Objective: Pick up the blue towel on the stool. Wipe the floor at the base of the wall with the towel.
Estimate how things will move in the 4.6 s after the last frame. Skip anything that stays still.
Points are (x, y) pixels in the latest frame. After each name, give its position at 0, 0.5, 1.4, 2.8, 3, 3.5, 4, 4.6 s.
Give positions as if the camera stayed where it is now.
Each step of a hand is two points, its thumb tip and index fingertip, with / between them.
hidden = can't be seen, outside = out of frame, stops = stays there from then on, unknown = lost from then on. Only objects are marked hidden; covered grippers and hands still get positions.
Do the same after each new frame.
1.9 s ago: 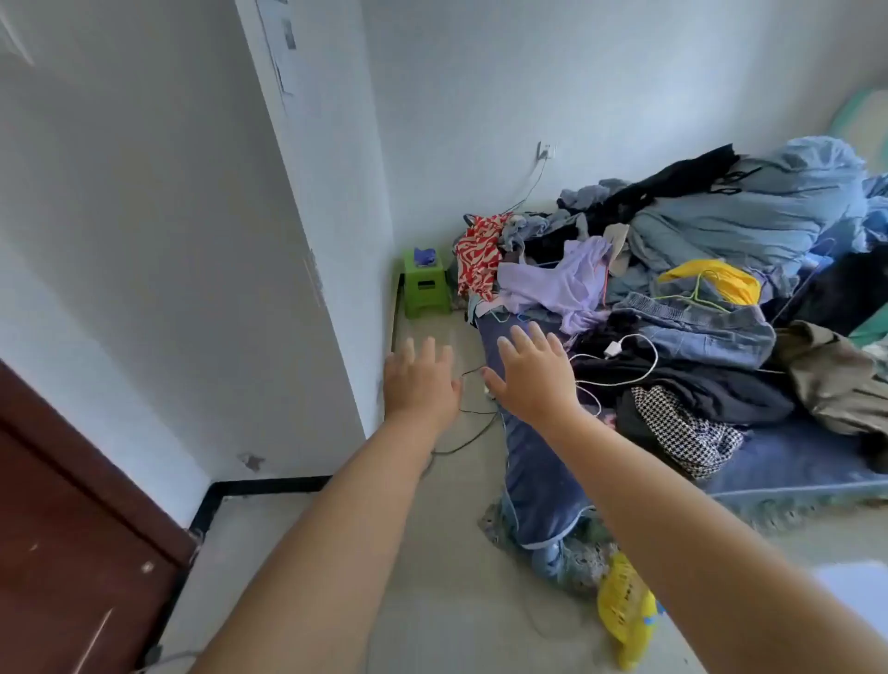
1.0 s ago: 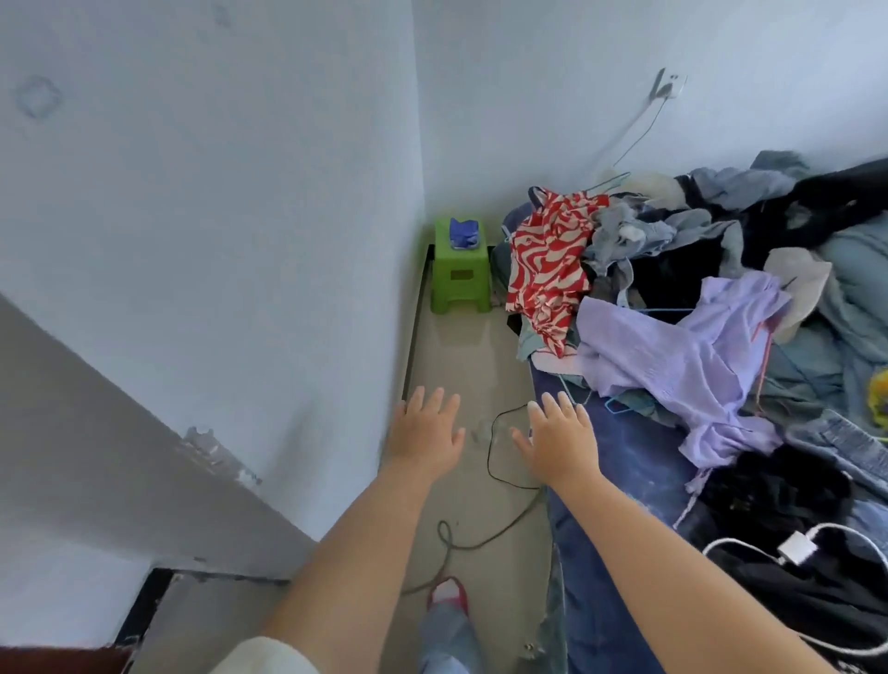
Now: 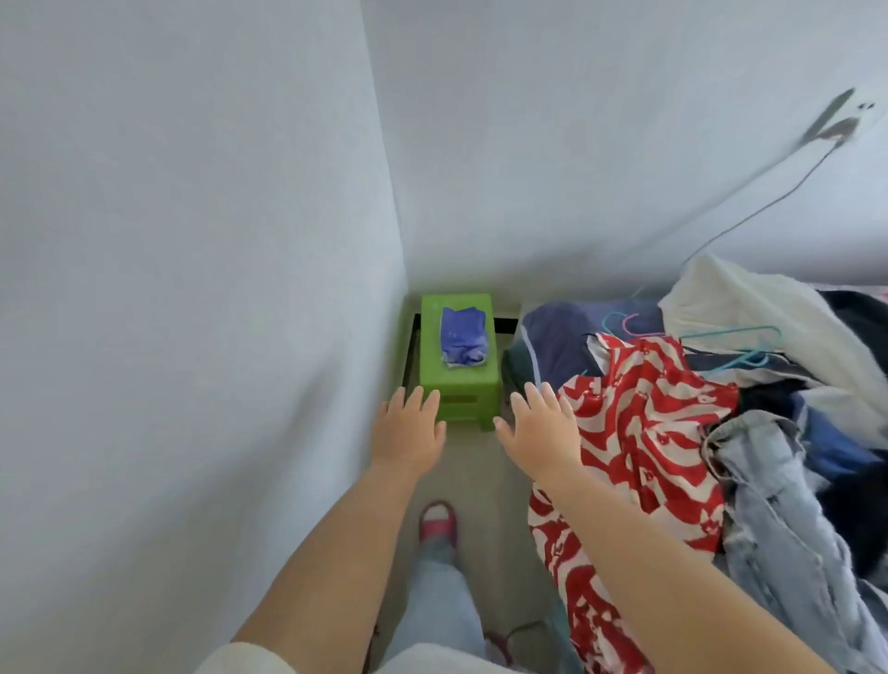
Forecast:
blue towel: (463, 336) (463, 336) (456, 332) (548, 257) (657, 259) outside hidden hidden
left hand: (441, 415)/(435, 382) (447, 307)/(443, 296) (450, 347)/(439, 342) (511, 258)/(508, 264) (611, 247)/(615, 248) outside unknown
right hand: (495, 412)/(511, 386) (487, 312)/(496, 305) (484, 341)/(479, 340) (566, 278)/(565, 282) (666, 302)/(682, 291) outside unknown

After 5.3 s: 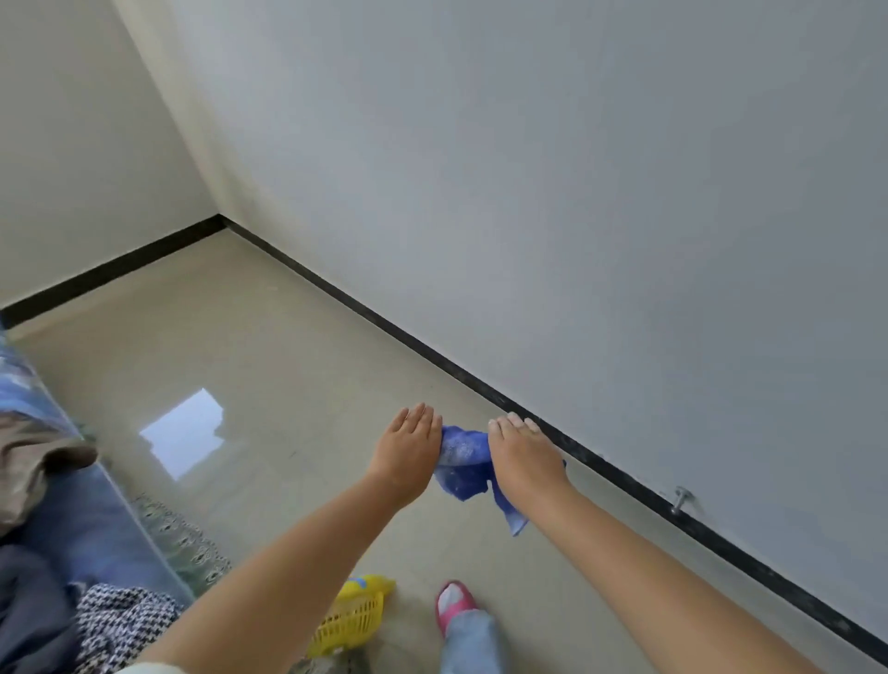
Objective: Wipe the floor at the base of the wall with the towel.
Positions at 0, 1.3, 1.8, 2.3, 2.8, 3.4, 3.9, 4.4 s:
blue towel: (469, 456) (135, 213) (49, 181) outside outside (44, 305) (55, 320) (55, 316)
left hand: (428, 445)/(437, 398) (106, 215)/(93, 203) (27, 186)/(13, 177) outside outside (35, 311)/(31, 310) (58, 326)/(46, 329) (61, 317)/(41, 319)
right hand: (491, 460)/(493, 405) (154, 206)/(133, 201) (99, 188)/(75, 177) (28, 194)/(6, 189) (10, 208)/outside (51, 303)/(38, 302) (63, 314)/(48, 319) (66, 308)/(75, 314)

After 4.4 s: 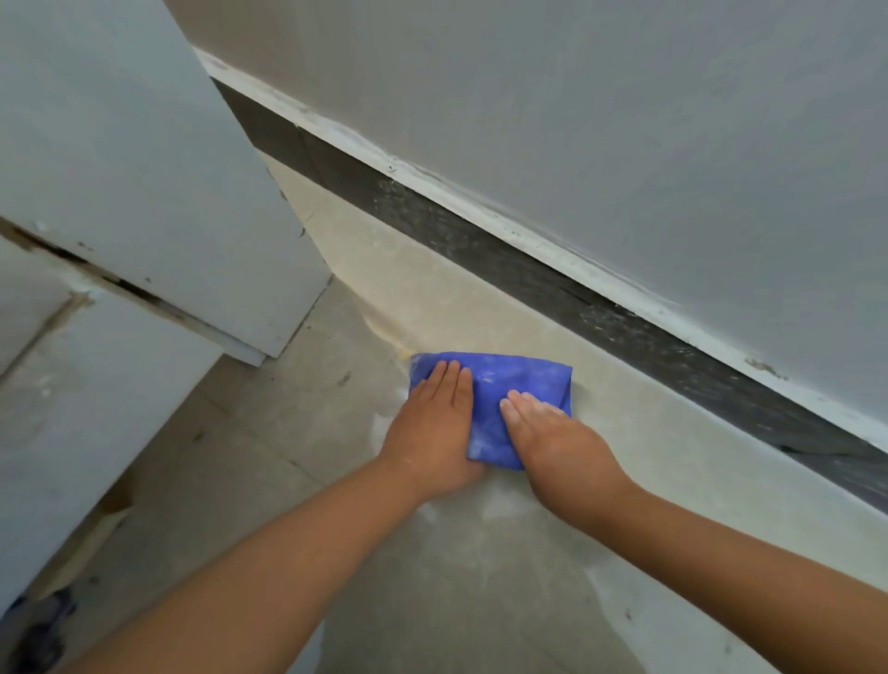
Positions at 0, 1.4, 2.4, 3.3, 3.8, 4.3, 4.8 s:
blue towel: (490, 403) (478, 406) (506, 446) (483, 432) (446, 403) (370, 345) (352, 298)
left hand: (486, 436)/(466, 353) (436, 445)/(444, 392) (448, 506)/(448, 455) (481, 444)/(476, 358) (443, 387)/(460, 348) (396, 361)/(380, 336) (362, 303)/(352, 242)
right hand: (531, 453)/(533, 445) (509, 445)/(508, 363) (515, 471)/(517, 403) (528, 468)/(511, 439) (508, 422)/(519, 339) (447, 418)/(462, 380) (462, 400)/(468, 381)

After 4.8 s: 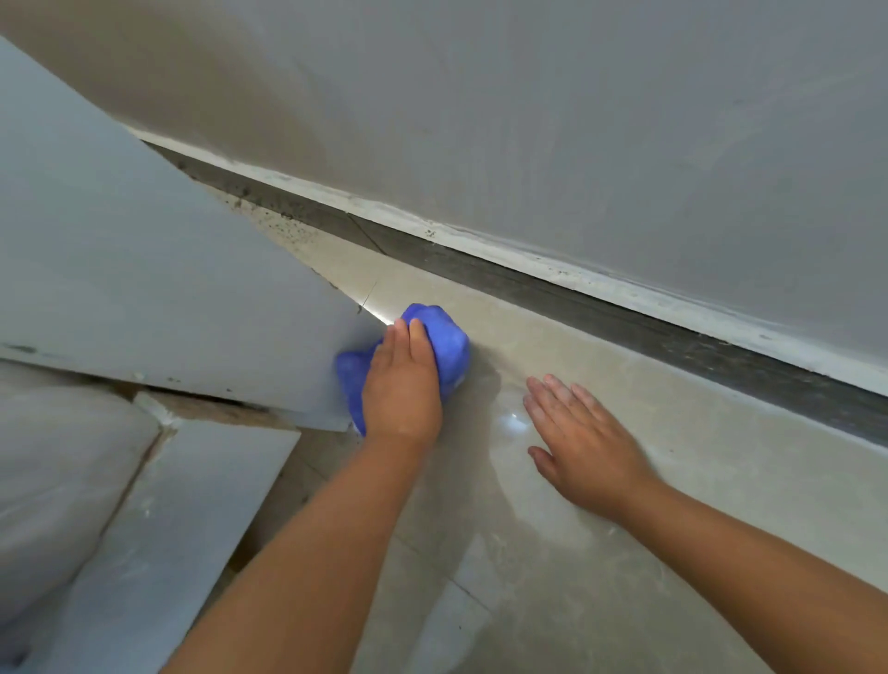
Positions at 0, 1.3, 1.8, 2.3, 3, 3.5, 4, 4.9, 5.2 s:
blue towel: (411, 361) (422, 310) (406, 293) (430, 299) (450, 327) (440, 319) (419, 306) (553, 349) (525, 342)
left hand: (419, 365)/(404, 308) (443, 307)/(414, 252) (417, 299)/(394, 275) (428, 322)/(437, 312) (411, 366)/(454, 350) (448, 326)/(466, 294) (423, 289)/(419, 287) (557, 354)/(540, 303) (539, 354)/(529, 282)
right hand: (538, 452)/(547, 425) (578, 459)/(565, 437) (592, 474)/(575, 445) (590, 474)/(580, 448) (588, 502)/(582, 452) (587, 476)/(585, 454) (585, 475)/(582, 453) (635, 518)/(624, 467) (684, 526)/(696, 490)

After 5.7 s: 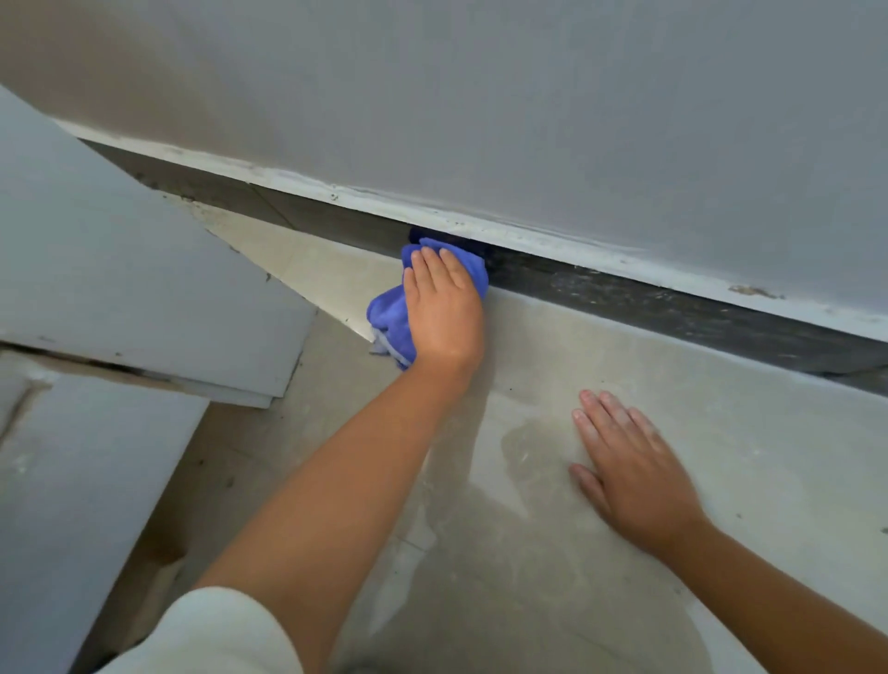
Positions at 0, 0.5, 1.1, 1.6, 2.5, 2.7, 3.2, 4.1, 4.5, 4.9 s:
blue towel: (427, 297) (427, 299) (523, 325) (443, 319) (518, 340) (494, 323) (500, 340) (502, 400) (503, 399) (516, 405)
left hand: (449, 287)/(426, 235) (451, 308)/(434, 240) (552, 327)/(521, 264) (460, 306)/(450, 280) (532, 324)/(526, 301) (511, 319)/(504, 274) (523, 340)/(510, 270) (461, 493)/(441, 407) (498, 442)/(476, 347) (459, 431)/(450, 422)
right hand: (572, 438)/(583, 412) (588, 440)/(587, 413) (579, 443)/(583, 413) (582, 443)/(586, 418) (584, 441)/(583, 420) (580, 445)/(586, 422) (588, 452)/(591, 431) (557, 443)/(557, 383) (554, 462)/(550, 409) (534, 428)/(521, 346)

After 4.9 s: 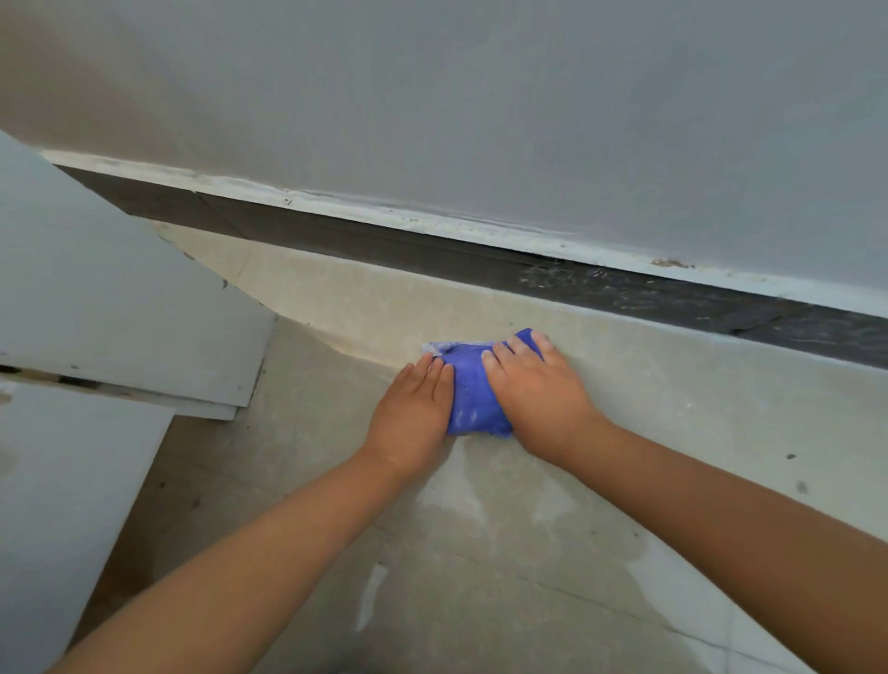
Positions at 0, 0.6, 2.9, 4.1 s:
blue towel: (480, 386) (513, 348) (644, 283) (431, 253)
left hand: (429, 416)/(419, 411) (393, 355)/(366, 317) (392, 376)/(376, 359) (364, 366)/(355, 366)
right hand: (498, 406)/(480, 331) (585, 399)/(517, 377) (618, 347)/(575, 313) (414, 299)/(380, 271)

